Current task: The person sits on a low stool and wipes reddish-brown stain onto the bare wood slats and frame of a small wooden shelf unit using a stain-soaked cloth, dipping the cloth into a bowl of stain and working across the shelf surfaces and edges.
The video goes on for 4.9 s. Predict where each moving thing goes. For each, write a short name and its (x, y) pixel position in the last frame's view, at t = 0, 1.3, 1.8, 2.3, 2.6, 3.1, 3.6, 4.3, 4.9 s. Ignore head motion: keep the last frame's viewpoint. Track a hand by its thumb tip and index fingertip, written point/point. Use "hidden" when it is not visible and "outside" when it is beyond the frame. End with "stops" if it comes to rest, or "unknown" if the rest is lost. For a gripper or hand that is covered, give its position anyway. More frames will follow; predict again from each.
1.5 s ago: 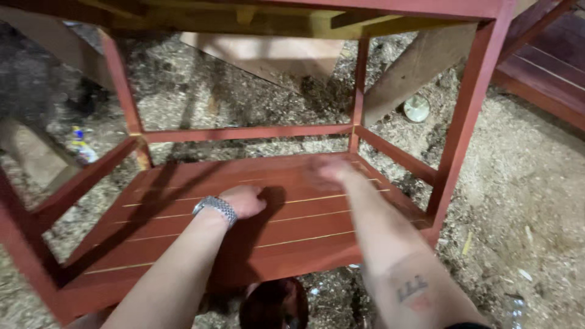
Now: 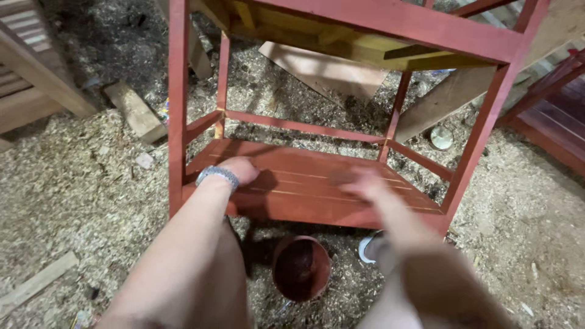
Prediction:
partly stained wooden shelf unit: (320, 50) (332, 41) (340, 48) (339, 47) (335, 49) (330, 43) (323, 25) (336, 36) (332, 33)
stain-soaked reddish-brown cloth: (346, 178) (321, 177) (237, 175) (303, 186) (228, 176) (346, 197) (397, 205) (338, 177) (325, 180)
left hand: (260, 169)/(252, 167) (215, 151)/(206, 143) (191, 144)/(190, 145) (193, 138)/(193, 139) (184, 132)/(194, 154) (243, 151)/(219, 124) (267, 177)/(260, 155) (281, 171)/(286, 172) (277, 171)/(281, 175)
right hand: (339, 189)/(348, 170) (310, 197)/(318, 172) (255, 211)/(245, 190) (294, 213)/(294, 194) (208, 207)/(192, 191) (340, 225)/(344, 197) (387, 227)/(405, 201) (335, 187)/(345, 169) (321, 195)/(330, 173)

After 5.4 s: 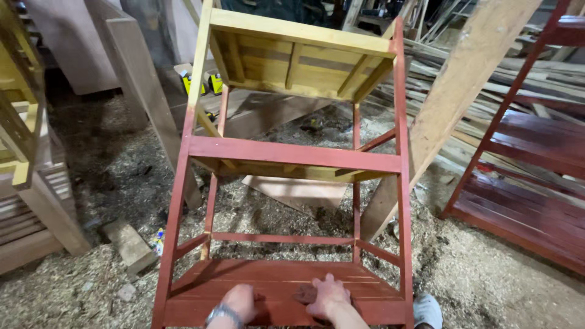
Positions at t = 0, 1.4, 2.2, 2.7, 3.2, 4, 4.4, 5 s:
partly stained wooden shelf unit: (291, 166) (287, 166) (298, 183) (297, 188) (289, 195) (294, 194) (291, 207) (259, 207)
stain-soaked reddish-brown cloth: (310, 294) (322, 168) (333, 208) (352, 125) (377, 52) (381, 46) (359, 49) (304, 56)
left hand: (262, 304)/(261, 294) (276, 163)/(280, 151) (282, 205)/(287, 189) (289, 229)/(289, 202) (290, 247)/(289, 216) (207, 210)/(205, 228) (195, 210)/(201, 209) (186, 239)/(192, 242)
right hand: (311, 312)/(314, 285) (312, 158)/(322, 146) (330, 199)/(335, 186) (374, 112)/(360, 102) (410, 48)/(389, 17) (417, 37)/(391, 14) (394, 35)/(376, 30) (335, 35)/(305, 14)

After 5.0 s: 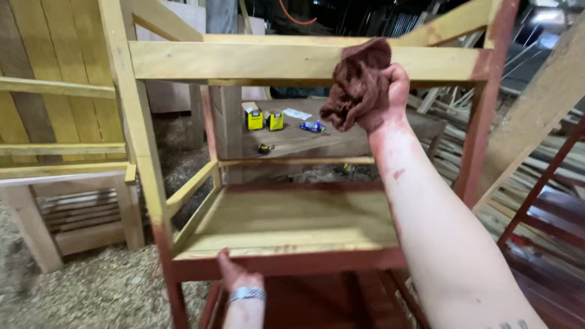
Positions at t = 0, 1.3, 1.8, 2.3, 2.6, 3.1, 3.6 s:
partly stained wooden shelf unit: (302, 219) (337, 190) (331, 204) (341, 223) (339, 231) (332, 230) (336, 226)
stain-soaked reddish-brown cloth: (356, 85) (360, 53) (348, 106) (317, 225) (312, 235) (310, 236) (307, 238)
left hand: (228, 245)/(231, 251) (266, 212)/(245, 227) (262, 218)/(256, 230) (253, 240)/(235, 260) (249, 255)/(238, 276) (247, 258)/(248, 281) (266, 278)/(246, 240)
right hand: (387, 68)/(361, 51) (390, 35)/(362, 15) (367, 93)/(347, 83) (311, 234)/(324, 204) (305, 245)/(315, 215) (299, 249)/(314, 215) (297, 247)/(311, 220)

